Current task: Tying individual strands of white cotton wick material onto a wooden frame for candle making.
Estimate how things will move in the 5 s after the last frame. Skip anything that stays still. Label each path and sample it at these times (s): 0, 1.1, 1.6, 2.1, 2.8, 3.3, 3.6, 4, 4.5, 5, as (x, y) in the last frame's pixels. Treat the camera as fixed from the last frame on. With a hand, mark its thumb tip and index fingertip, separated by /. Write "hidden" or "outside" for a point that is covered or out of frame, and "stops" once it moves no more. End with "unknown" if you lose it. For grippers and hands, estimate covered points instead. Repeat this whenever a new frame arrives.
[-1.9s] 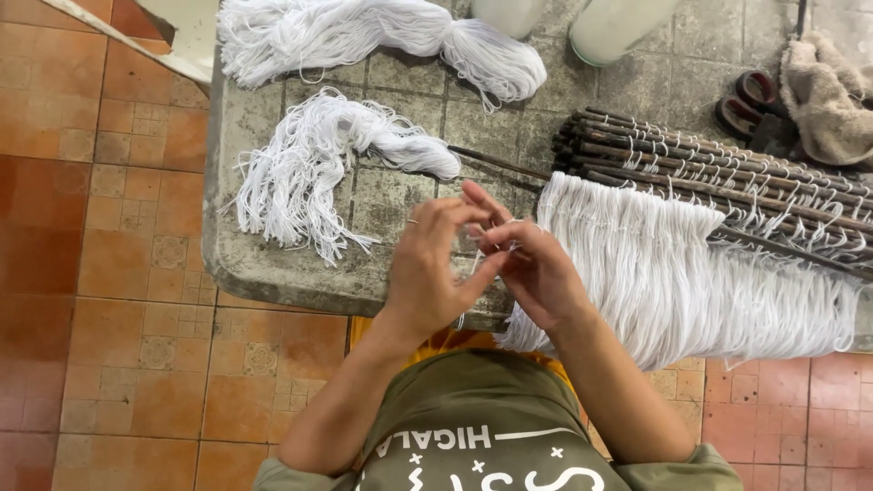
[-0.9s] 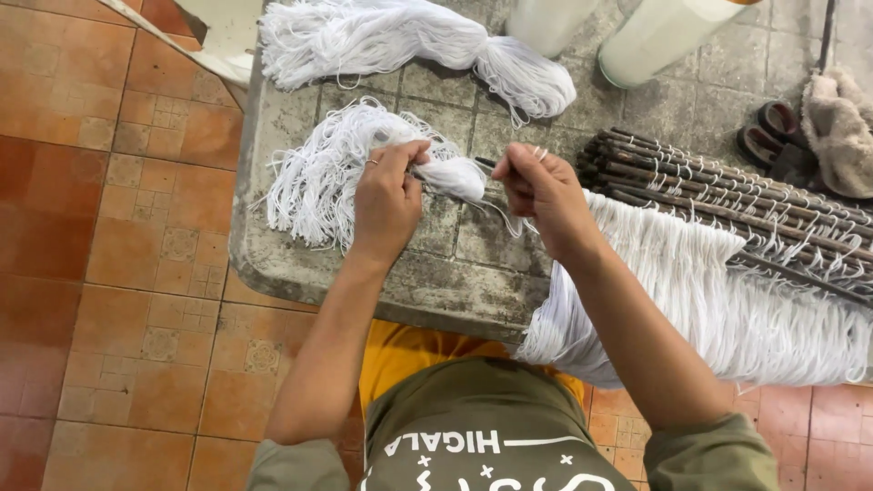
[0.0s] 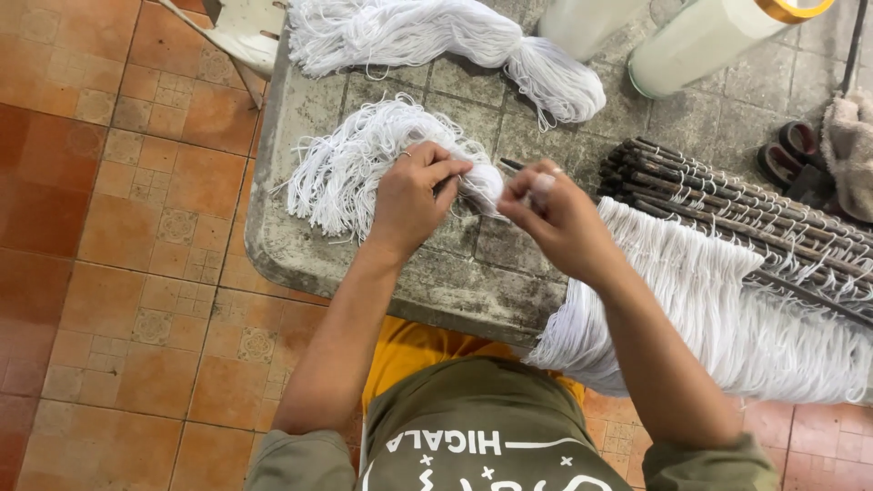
few looped white wick strands: (542, 185) (686, 232) (512, 245) (497, 253) (617, 213) (569, 258) (579, 244) (608, 237) (577, 251) (597, 283)
left hand: (454, 180)/(465, 175) (490, 255)/(513, 231) (450, 231)/(441, 227) (445, 280)/(434, 271) (447, 238)/(465, 245) (531, 251)/(532, 252) (537, 254)/(528, 251) (544, 248)/(556, 247) (553, 305)/(547, 289) (614, 281)/(618, 278)
right hand: (502, 207)/(505, 204) (795, 195)/(813, 194) (482, 277)/(488, 257) (464, 284)/(468, 258) (743, 189)/(746, 211) (590, 247)/(555, 244) (558, 252)/(563, 243) (695, 202)/(644, 203) (551, 269)/(562, 255) (598, 279)/(601, 267)

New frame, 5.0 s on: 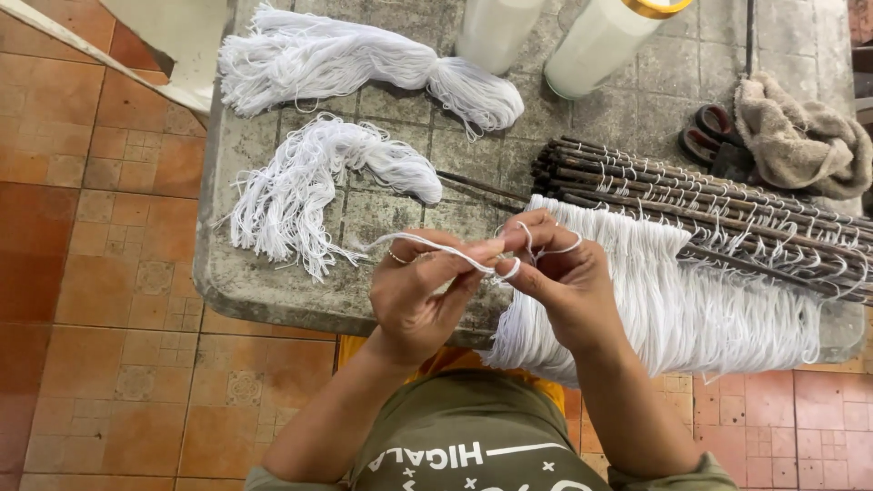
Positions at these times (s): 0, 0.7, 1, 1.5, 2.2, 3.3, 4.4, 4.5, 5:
few looped white wick strands: (491, 266) (508, 247) (503, 249) (483, 249) (506, 246) (491, 259) (500, 260) (513, 249) (517, 248)
left hand: (500, 260)/(496, 256) (490, 238)/(489, 244) (504, 259)/(494, 247) (451, 235)/(458, 242) (477, 240)/(476, 244) (484, 249)/(484, 264) (481, 224)/(483, 211) (493, 244)/(491, 238) (516, 285)/(516, 273)
right hand: (498, 263)/(502, 252) (498, 258)/(504, 252) (503, 257)/(502, 253) (502, 253)/(491, 257) (489, 257)/(471, 233) (505, 250)/(499, 257) (517, 224)/(492, 250) (543, 208)/(485, 217) (555, 206)/(511, 205)

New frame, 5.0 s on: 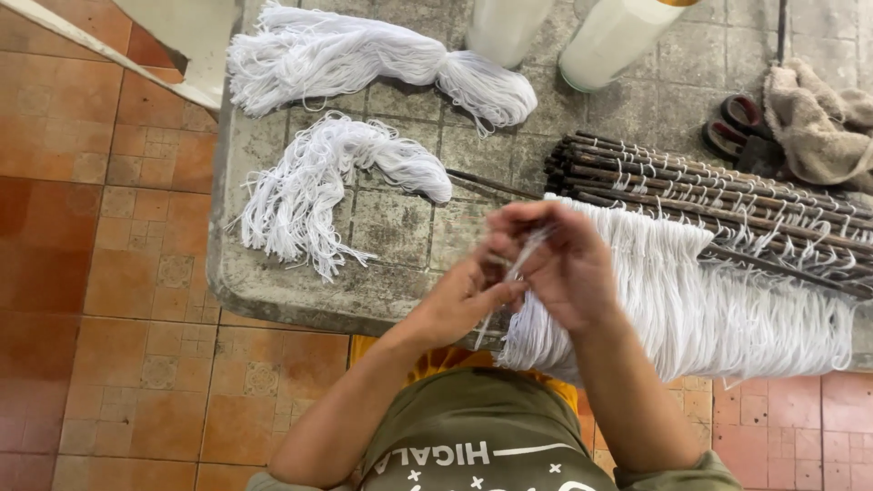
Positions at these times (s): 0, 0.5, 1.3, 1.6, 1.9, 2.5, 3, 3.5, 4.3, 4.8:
smaller frayed bundle of white wicks: (325, 161) (309, 170) (335, 206) (344, 195) (351, 190) stops
few looped white wick strands: (525, 252) (522, 251) (517, 247) (639, 451) (578, 220) (535, 243) (488, 267) (490, 264) (566, 201) (503, 242)
left hand: (524, 292)/(524, 278) (385, 194)/(397, 153) (417, 243)/(432, 225) (429, 203)/(434, 189) (496, 264)/(531, 233) (383, 257)/(387, 251) (408, 267)/(397, 267) (403, 275)/(390, 271) (322, 236)/(332, 236) (466, 260)/(463, 259)
right hand: (565, 208)/(519, 207) (587, 232)/(572, 264) (503, 252)/(497, 245) (629, 388)/(646, 366) (521, 228)/(526, 207) (540, 235)/(549, 240) (425, 271)/(437, 264) (426, 272)/(434, 264) (715, 164)/(728, 191) (471, 256)/(478, 247)

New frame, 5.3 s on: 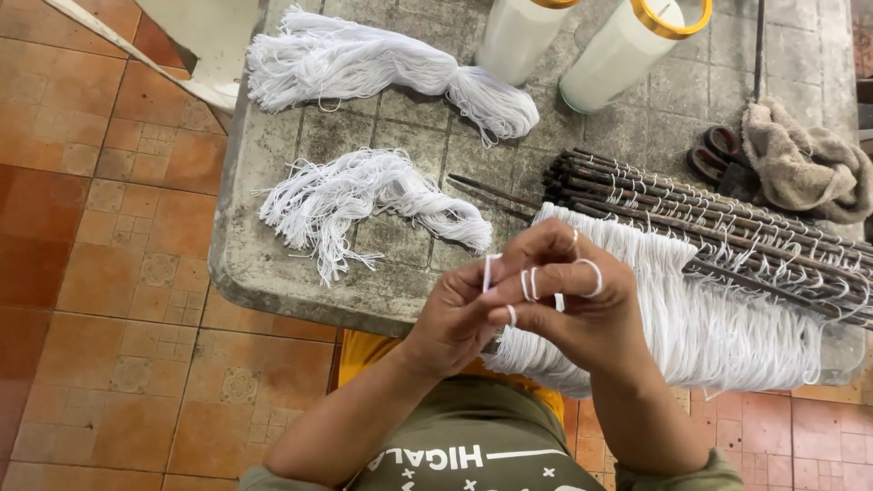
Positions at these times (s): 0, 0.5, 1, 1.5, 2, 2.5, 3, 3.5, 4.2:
few looped white wick strands: (518, 284) (523, 279) (535, 254) (526, 250) (536, 261) (511, 255) (506, 255) (531, 250) (534, 262)
left hand: (512, 279)/(514, 277) (523, 270)/(524, 253) (519, 258)/(515, 257) (516, 250)/(514, 251) (483, 241)/(490, 246) (499, 244)/(494, 248) (482, 242)/(486, 252) (499, 253)/(494, 253) (525, 266)/(517, 260)
right hand: (484, 296)/(491, 282) (516, 277)/(524, 268) (512, 263)/(520, 252) (527, 251)/(518, 259) (560, 231)/(565, 243) (516, 256)/(504, 260) (516, 251)/(510, 251) (494, 268)/(498, 266) (572, 236)/(521, 220)

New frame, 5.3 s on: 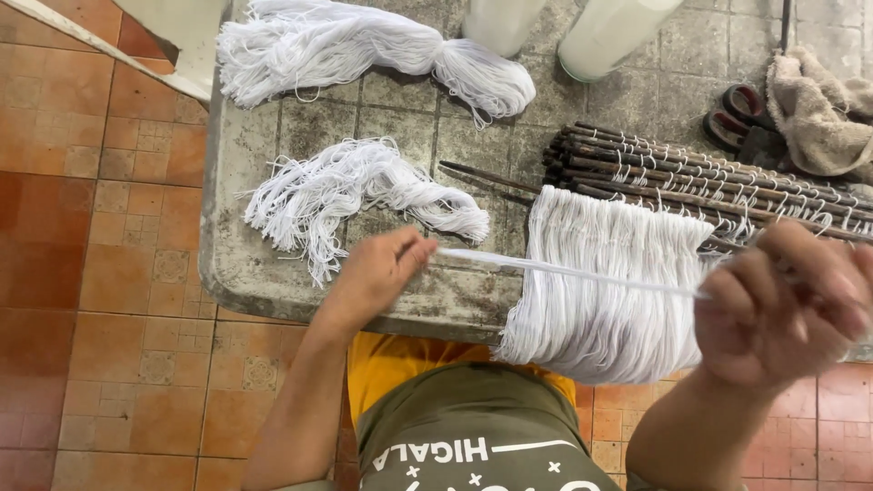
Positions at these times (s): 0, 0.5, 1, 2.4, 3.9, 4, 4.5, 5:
few looped white wick strands: (580, 273) (498, 220) (589, 353) (493, 267) (492, 244) (506, 226) (568, 197) (480, 247)
left hand: (435, 245)/(417, 271) (458, 227)/(462, 222) (415, 216)/(434, 182) (390, 240)/(382, 238) (457, 267)/(459, 256) (424, 267)/(435, 249) (355, 238)/(351, 208) (241, 192)/(237, 195)
right hand: (865, 252)/(864, 327) (460, 250)/(462, 218) (519, 326)/(511, 320) (425, 278)/(436, 262) (465, 237)/(469, 242) (536, 197)/(528, 195) (768, 152)/(772, 149) (629, 299)/(630, 272)

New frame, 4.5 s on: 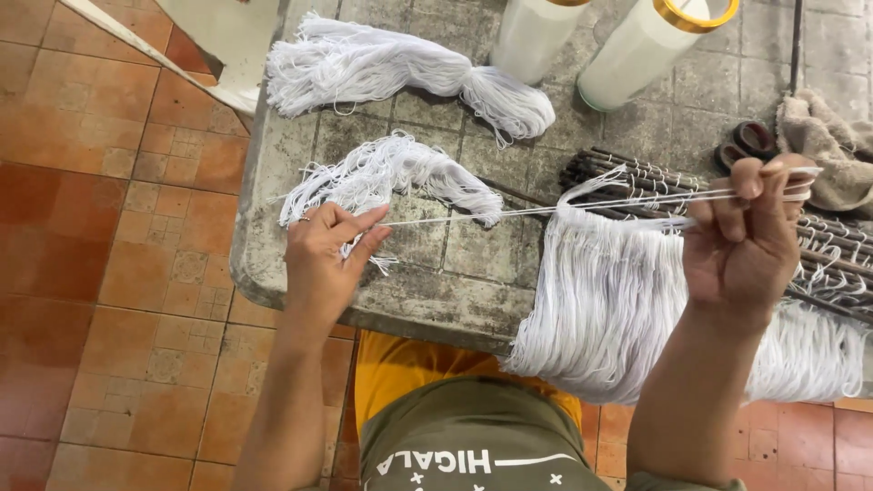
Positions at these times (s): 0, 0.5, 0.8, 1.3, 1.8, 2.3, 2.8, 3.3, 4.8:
few looped white wick strands: (587, 207) (504, 246) (512, 238) (495, 253) (504, 284) (562, 240) (540, 244) (510, 251) (517, 256)
left hand: (385, 235)/(383, 208) (291, 183)/(286, 186) (470, 232)/(469, 236) (478, 290)/(485, 296) (498, 277)/(503, 267) (511, 289)/(504, 281) (502, 241)/(513, 241) (486, 236)/(487, 238) (498, 244)/(503, 239)
right hand: (775, 176)/(778, 173) (641, 303)/(643, 278) (477, 262)/(478, 232) (436, 263)/(439, 256) (495, 284)/(507, 272) (522, 236)/(533, 229) (510, 257)/(519, 250) (510, 248)/(503, 259) (490, 285)/(493, 285)

